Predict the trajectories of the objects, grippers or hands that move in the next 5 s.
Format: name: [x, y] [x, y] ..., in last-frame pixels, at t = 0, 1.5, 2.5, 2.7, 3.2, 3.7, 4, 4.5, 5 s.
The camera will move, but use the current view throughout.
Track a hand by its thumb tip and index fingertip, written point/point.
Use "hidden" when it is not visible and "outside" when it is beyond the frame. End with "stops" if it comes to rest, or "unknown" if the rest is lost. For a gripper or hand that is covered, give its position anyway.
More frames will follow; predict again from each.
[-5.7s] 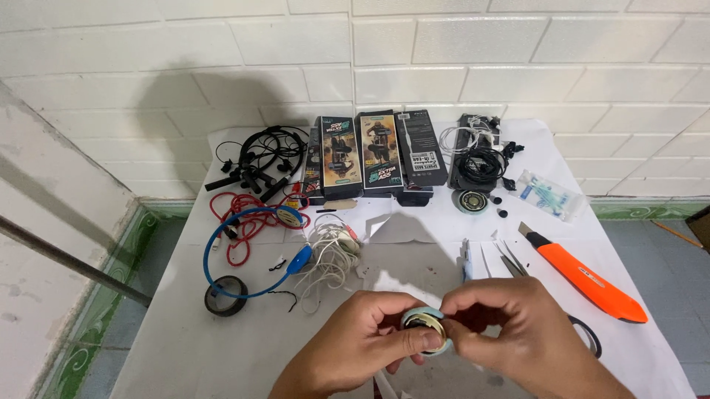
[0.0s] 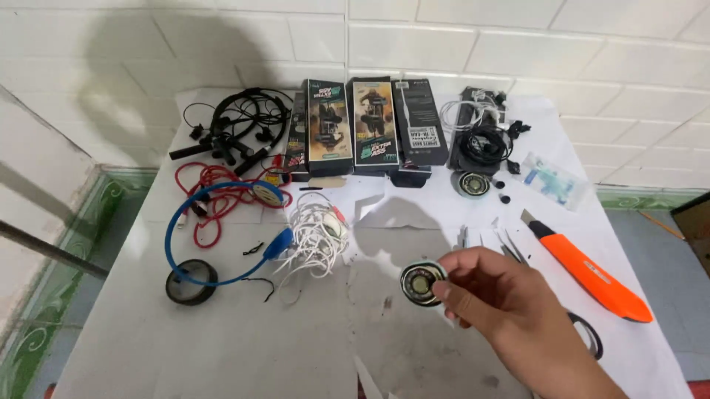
round headphone speaker driver with pale blue rim: [424, 284] [414, 298] [406, 287] [410, 294] [407, 293] [388, 313] [390, 317] [392, 318] [393, 322]
right hand: [436, 290]/[433, 278] [429, 299]/[426, 292] [426, 292]/[418, 284] [431, 295]/[424, 299] [414, 321]/[410, 273] [391, 339]/[386, 281] [387, 346]/[388, 291] [390, 345]/[385, 284] [390, 349]/[386, 294]

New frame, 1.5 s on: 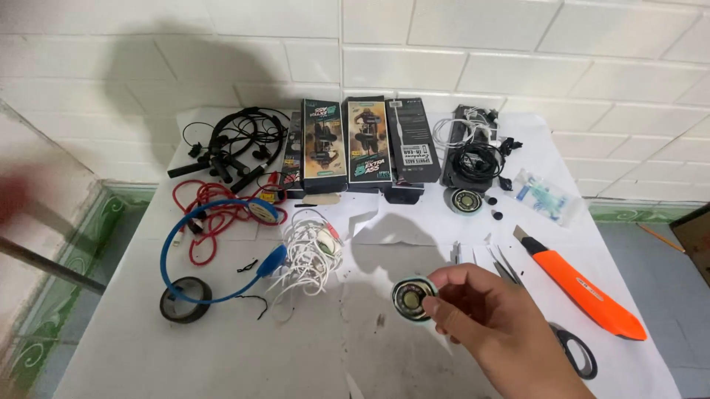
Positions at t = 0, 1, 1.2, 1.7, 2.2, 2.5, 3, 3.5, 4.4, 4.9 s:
round headphone speaker driver with pale blue rim: [415, 299] [408, 288] [411, 295] [408, 293] [389, 313] [391, 317] [393, 318] [394, 322] [410, 315] [386, 304]
left hand: [146, 197]/[156, 130] [410, 288]/[406, 284] [419, 297]/[415, 315] [413, 291]/[424, 285] [372, 262]/[415, 275] [382, 271]/[408, 267] [386, 278]/[408, 271] [381, 272]/[413, 271] [395, 275]/[422, 270] [394, 286]/[392, 284]
right hand: [430, 300]/[427, 293] [427, 293]/[420, 286] [432, 296]/[425, 300] [414, 321]/[411, 274] [391, 339]/[388, 281] [387, 345]/[389, 291] [390, 345]/[386, 285] [390, 349]/[387, 294] [396, 340]/[403, 295] [472, 277]/[479, 250]

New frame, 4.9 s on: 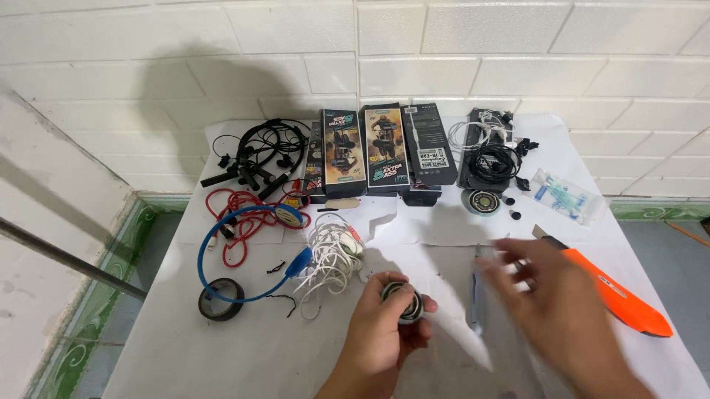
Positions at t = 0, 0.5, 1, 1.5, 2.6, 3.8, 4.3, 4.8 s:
round headphone speaker driver with pale blue rim: [403, 303] [424, 305] [414, 285] stops
metal tweezers: [526, 265] [521, 260] [479, 277] [471, 300] [470, 299] hidden [475, 296] [476, 296]
left hand: [410, 285]/[408, 284] [438, 303]/[443, 284] [424, 285]/[426, 274] [423, 286]/[426, 272] [422, 284]/[426, 273] [419, 287]/[422, 275] [424, 286]/[426, 277] [425, 293]/[425, 281]
right hand: [486, 274]/[492, 248] [522, 263]/[526, 266] [468, 277]/[447, 263] [452, 297]/[430, 275] [445, 291]/[429, 279] [436, 294]/[422, 276] [444, 289]/[432, 272] [444, 295]/[428, 277]

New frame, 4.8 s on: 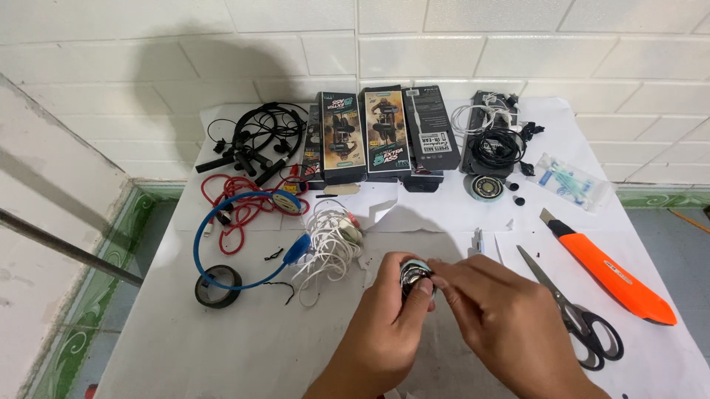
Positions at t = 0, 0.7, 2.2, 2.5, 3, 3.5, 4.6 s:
left hand: [427, 281]/[427, 269] [430, 274]/[432, 277] [433, 292]/[434, 293] [432, 282]/[440, 291] [434, 284]/[443, 292] [430, 283]/[433, 298] [428, 276]/[438, 272]

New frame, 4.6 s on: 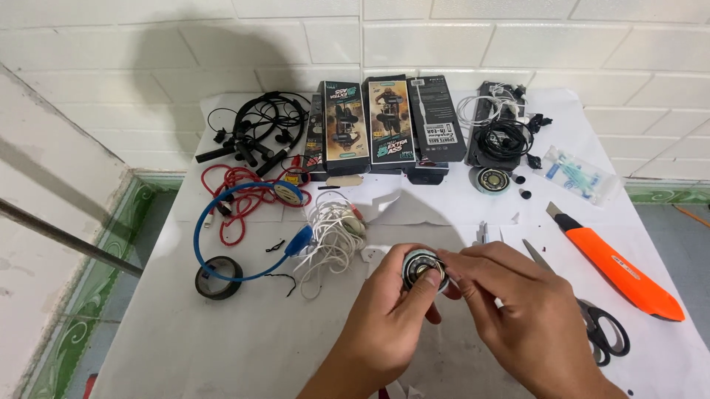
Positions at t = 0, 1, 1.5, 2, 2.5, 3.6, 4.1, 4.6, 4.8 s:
round headphone speaker driver with pale blue rim: [425, 270] [419, 267] [414, 262] [418, 270] [421, 265] [429, 285] [438, 289] [438, 277] [432, 275]
metal tweezers: hidden hidden [469, 272] [480, 269] [491, 265] [487, 271] [498, 283] [493, 285] [488, 288]
left hand: [434, 269]/[443, 266] [429, 267]/[429, 256] [417, 253]/[422, 247] [425, 263]/[432, 260] [427, 260]/[428, 247] [436, 288]/[431, 272] [451, 289]/[438, 269] [430, 268]/[440, 255] [422, 262]/[438, 250]
right hand: [455, 274]/[439, 255] [454, 274]/[438, 257] [453, 273]/[438, 252] [454, 273]/[437, 254] [457, 261]/[440, 262] [454, 279]/[455, 286] [456, 277]/[446, 274] [450, 279]/[448, 275] [448, 288]/[447, 257]

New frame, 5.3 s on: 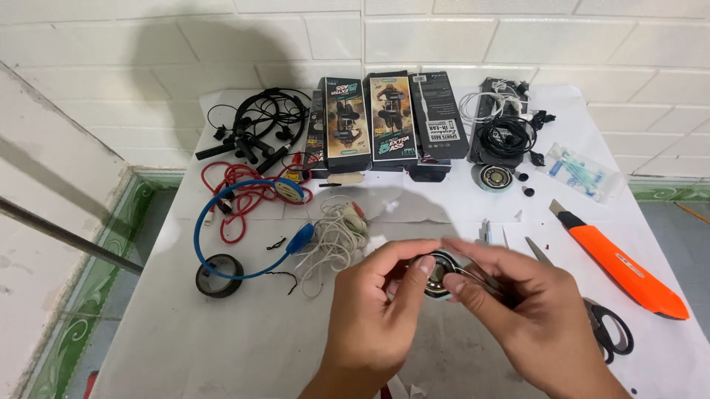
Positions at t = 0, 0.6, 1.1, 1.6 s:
metal tweezers: [489, 287] [484, 287] [484, 286] [493, 273]
right hand: [450, 284]/[445, 248] [446, 280]/[444, 264] [447, 280]/[448, 253] [457, 274]/[454, 266]

